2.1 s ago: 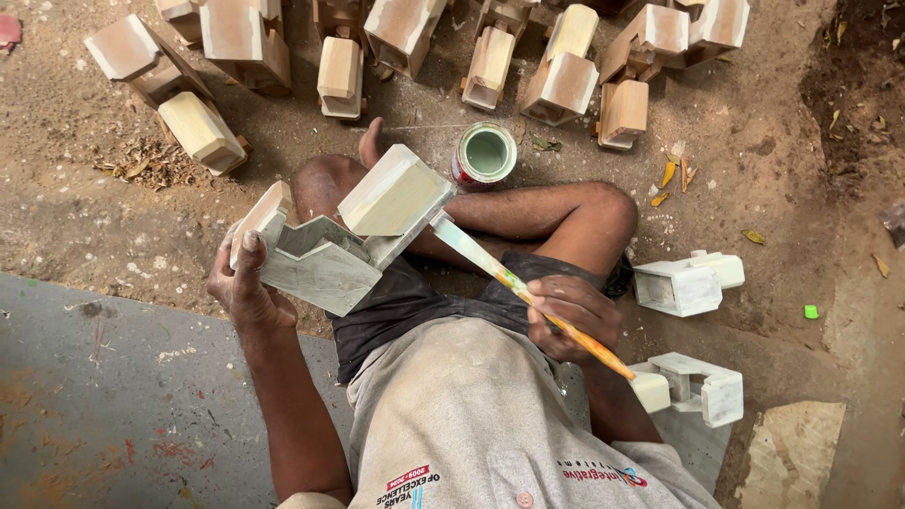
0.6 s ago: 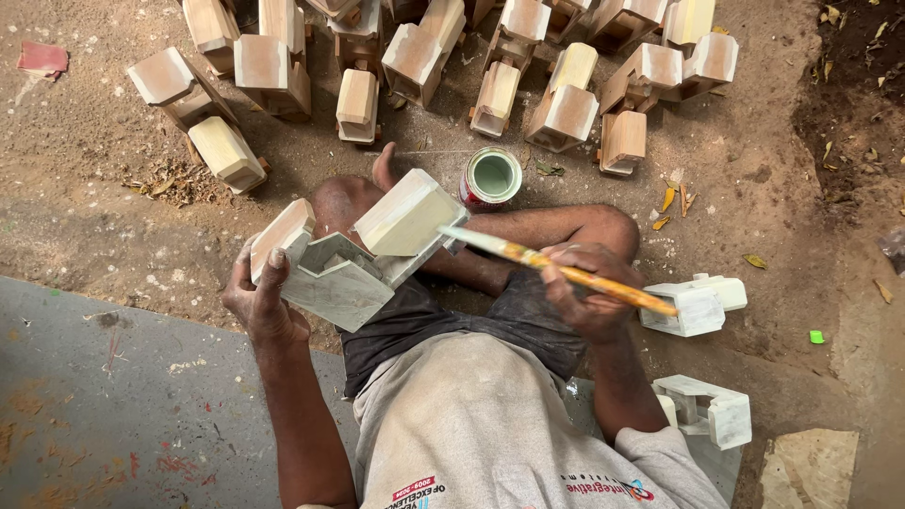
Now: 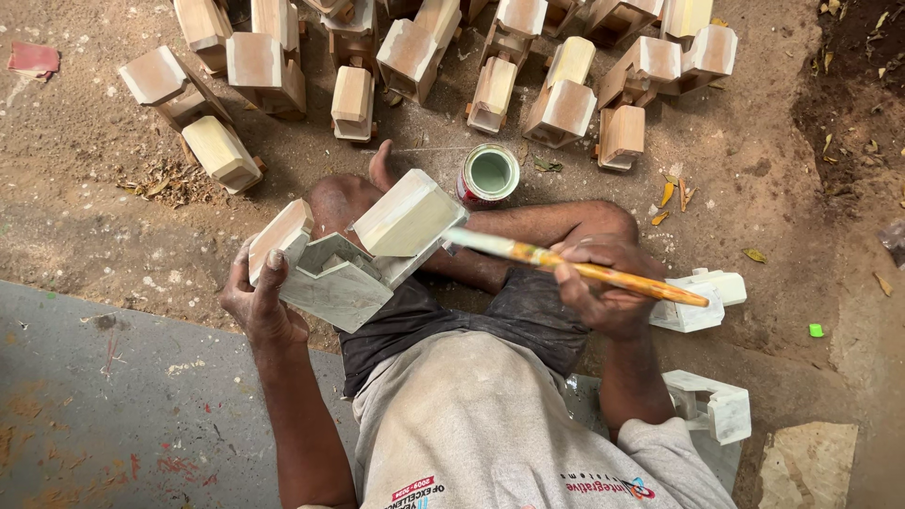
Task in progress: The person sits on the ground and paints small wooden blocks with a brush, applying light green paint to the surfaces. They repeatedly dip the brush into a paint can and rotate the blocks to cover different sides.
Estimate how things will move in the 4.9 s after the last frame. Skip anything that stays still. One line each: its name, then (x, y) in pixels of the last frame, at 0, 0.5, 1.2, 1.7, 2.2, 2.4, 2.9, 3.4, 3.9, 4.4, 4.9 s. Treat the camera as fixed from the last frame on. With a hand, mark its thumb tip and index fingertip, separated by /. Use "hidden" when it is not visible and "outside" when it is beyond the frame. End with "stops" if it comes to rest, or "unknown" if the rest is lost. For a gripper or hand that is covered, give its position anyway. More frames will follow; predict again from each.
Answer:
orange-handled paintbrush: (573, 267) (599, 251) (585, 233) (563, 255) (537, 290) (553, 284) (590, 229) (599, 228) (552, 246) (553, 253) (609, 239)
left hand: (277, 258)/(264, 235) (281, 259)/(267, 236) (276, 261)/(263, 237) (276, 265)/(262, 241) (274, 266)/(261, 242) (276, 268)/(260, 244) (276, 269)/(259, 243) (282, 268)/(265, 243) (286, 271)/(262, 244) (285, 276)/(265, 248) (277, 280)/(264, 253)
right hand: (560, 263)/(564, 253) (593, 246)/(599, 239) (576, 225)/(579, 222) (564, 249)/(565, 243) (535, 283)/(543, 279) (543, 280)/(550, 274) (586, 227)/(587, 226) (599, 222)/(601, 221) (563, 237)/(566, 232) (563, 247)/(568, 241) (629, 238)/(626, 234)

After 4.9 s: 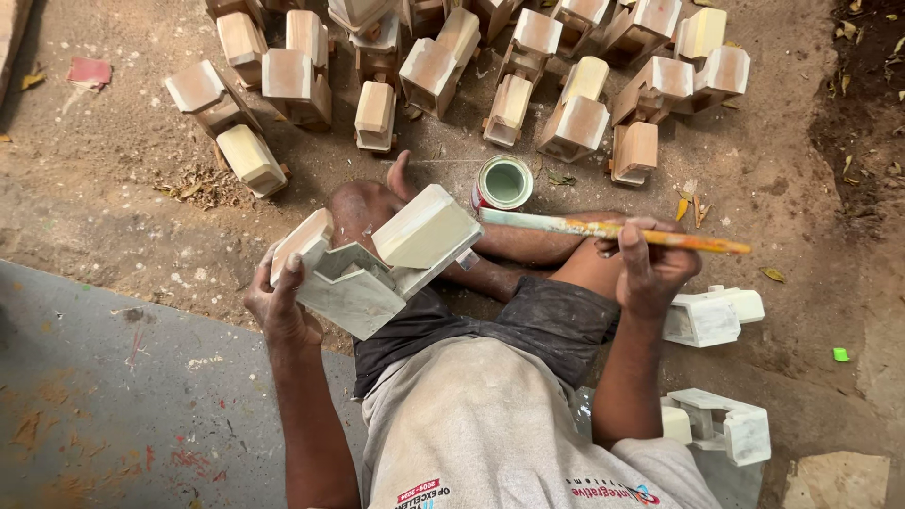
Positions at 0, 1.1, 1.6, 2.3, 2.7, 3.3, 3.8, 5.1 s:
wooden toy truck with pale green primer: (376, 264) (364, 294) (368, 295) (374, 299) (372, 300) (369, 299) (367, 299) (374, 285)
orange-handled paintbrush: (612, 230) (609, 286) (614, 296) (603, 326) (572, 338) (554, 368) (535, 373) (526, 343)
left hand: (294, 263)/(284, 242) (269, 307)/(268, 270) (276, 309)/(274, 275) (279, 309)/(279, 276) (281, 307)/(275, 276) (282, 305)/(273, 276) (279, 307)/(272, 280) (271, 309)/(288, 287)
right hand: (631, 229)/(629, 225) (601, 286)/(611, 279) (609, 299)/(612, 286) (608, 322)/(616, 318) (564, 340)/(574, 331) (546, 364)/(563, 366) (530, 375)/(546, 366) (542, 346)/(542, 338)

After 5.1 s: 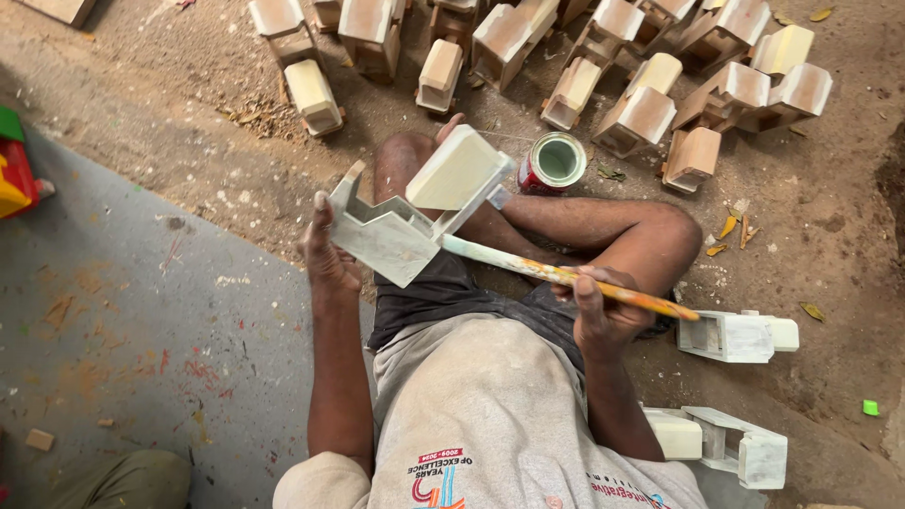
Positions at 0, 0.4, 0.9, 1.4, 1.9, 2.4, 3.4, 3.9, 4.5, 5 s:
wooden toy truck with pale green primer: (420, 211) (421, 209) (420, 206) (419, 206) (422, 208) (424, 208) (423, 205) (407, 194) (476, 219) (496, 209)
orange-handled paintbrush: (568, 279) (552, 284) (542, 285) (486, 315) (454, 294) (480, 298) (517, 339) (676, 272) (620, 158) (642, 148)
left hand: (323, 204)/(337, 198) (324, 198)/(341, 191) (325, 196)/(339, 193) (327, 194)/(337, 191) (330, 196)/(339, 191) (338, 196)/(344, 191) (336, 196)/(339, 192) (305, 211)/(335, 180) (375, 217)/(397, 193) (389, 204)/(420, 185)
right hand: (584, 283)/(586, 276) (547, 278)/(550, 276) (540, 285)/(544, 279) (490, 330)/(490, 319) (464, 318)/(465, 303) (485, 313)/(487, 300) (508, 346)/(512, 335) (683, 332)/(685, 299) (554, 223)/(581, 207) (570, 209)/(594, 191)

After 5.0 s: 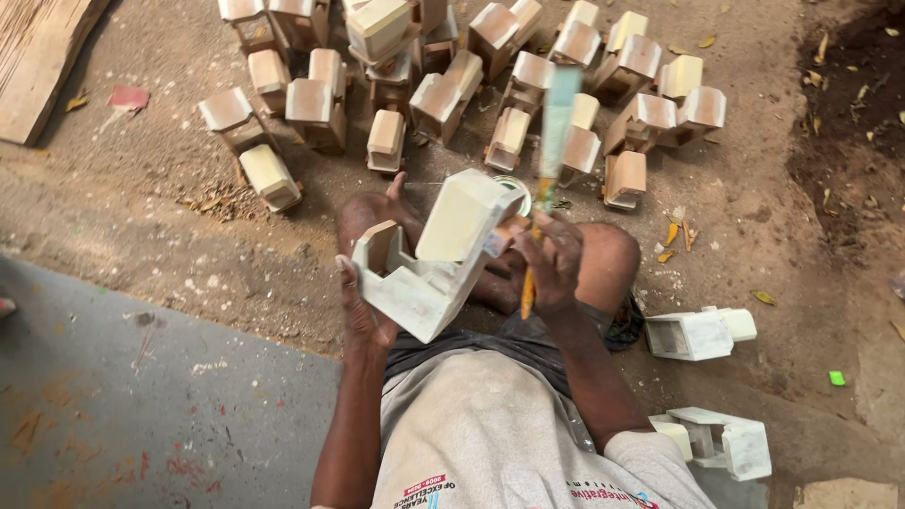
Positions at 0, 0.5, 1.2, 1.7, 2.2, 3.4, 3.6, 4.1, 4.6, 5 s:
wooden toy truck with pale green primer: (438, 259) (452, 237) (485, 214) (491, 192) (466, 180) (328, 172) (329, 160) (326, 138) (329, 133) (334, 133)
orange-handled paintbrush: (546, 191) (576, 154) (582, 142) (595, 121) (573, 90) (553, 170) (530, 163) (512, 167) (521, 161) (549, 152)
left hand: (341, 270)/(371, 245) (344, 254)/(393, 232) (477, 328)/(394, 260) (502, 267)/(437, 232) (466, 257)/(399, 210) (338, 238)/(277, 212) (339, 225)/(277, 202) (340, 198)/(280, 182) (340, 192)/(278, 175) (343, 200)/(273, 178)
right hand: (500, 250)/(514, 232) (512, 228)/(533, 204) (535, 197)/(534, 163) (537, 169)/(550, 132) (538, 126)/(544, 92) (551, 166)/(553, 166) (524, 162)/(528, 161) (497, 167)/(502, 164) (509, 158)/(514, 156) (546, 147)/(553, 150)

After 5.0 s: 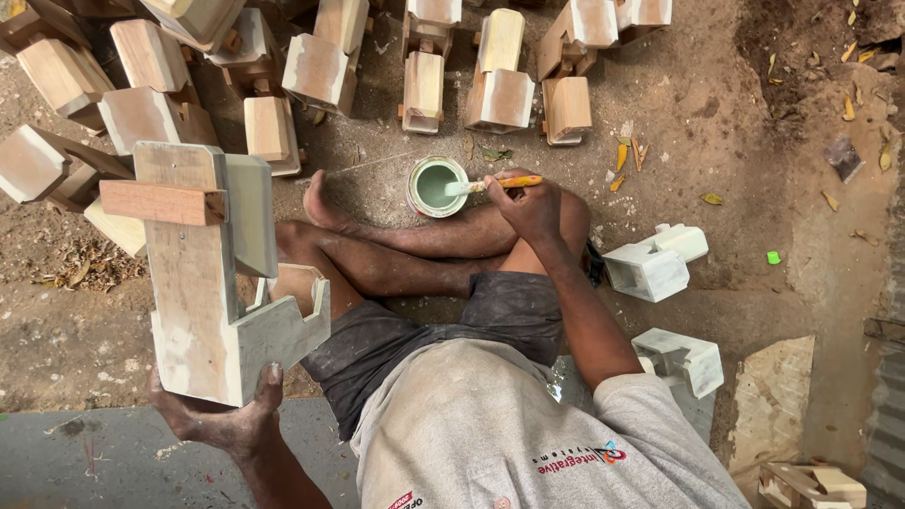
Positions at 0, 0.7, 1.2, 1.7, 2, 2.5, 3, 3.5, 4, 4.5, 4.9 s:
wooden toy truck with pale green primer: (222, 274) (239, 279) (291, 303) (311, 357) (339, 386) (360, 398) (352, 399) (353, 391) (348, 396) (349, 394) (354, 391)
orange-handled paintbrush: (492, 184) (494, 215) (567, 251) (524, 327) (513, 366) (529, 445) (538, 430) (539, 404) (571, 364) (536, 403) (552, 409)
left hand: (269, 368)/(167, 371) (282, 375)/(187, 360) (317, 407)/(194, 374) (319, 461)/(185, 435) outside/(193, 464) outside/(211, 474) outside/(203, 475) outside/(205, 471) outside/(202, 475) outside/(202, 475) outside/(205, 467)
right hand: (488, 179)/(496, 178) (495, 228)/(492, 211) (579, 254)/(580, 245) (529, 325)/(530, 317) (478, 372)/(481, 352) (476, 435)/(496, 416) (491, 413)/(515, 400) (499, 395)/(515, 380) (529, 362)/(541, 345) (540, 418)/(523, 387) (585, 421)/(542, 393)

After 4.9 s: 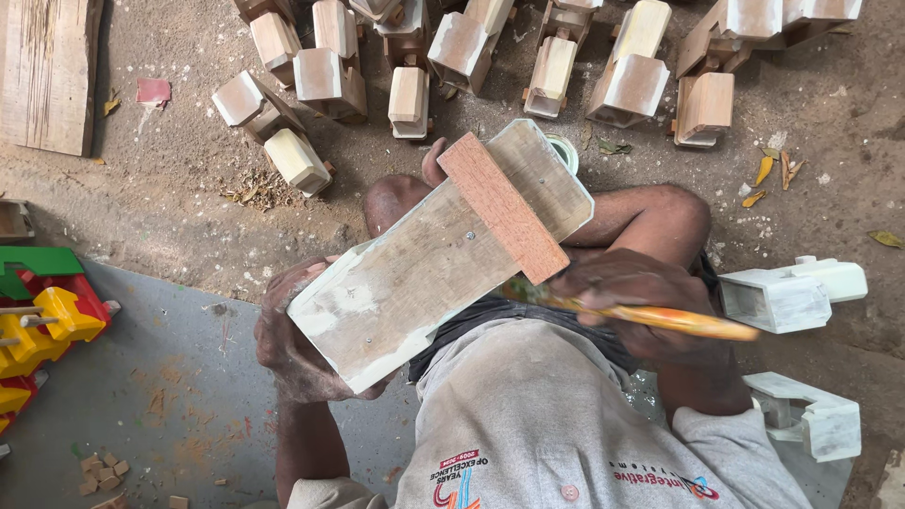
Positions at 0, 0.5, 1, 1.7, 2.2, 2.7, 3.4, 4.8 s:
wooden toy truck with pale green primer: (437, 257) (440, 260) (434, 258) (382, 223) (372, 218) (367, 213) (375, 218) (435, 249)
orange-handled paintbrush: (622, 311) (666, 304) (655, 312) (611, 302) (604, 316) (611, 319) (618, 295) (586, 333)
left hand: (395, 371)/(314, 273) (398, 361)/(318, 273) (393, 360)/(315, 274) (362, 342)/(296, 252) (350, 339)/(292, 254) (337, 335)/(291, 249) (353, 337)/(290, 253) (405, 348)/(324, 269)
right hand: (656, 326)/(615, 296) (677, 315)/(631, 294) (682, 326)/(626, 298) (642, 314)/(666, 301) (630, 331)/(653, 320) (631, 330)/(652, 315) (649, 298)/(664, 291) (558, 323)/(595, 306)

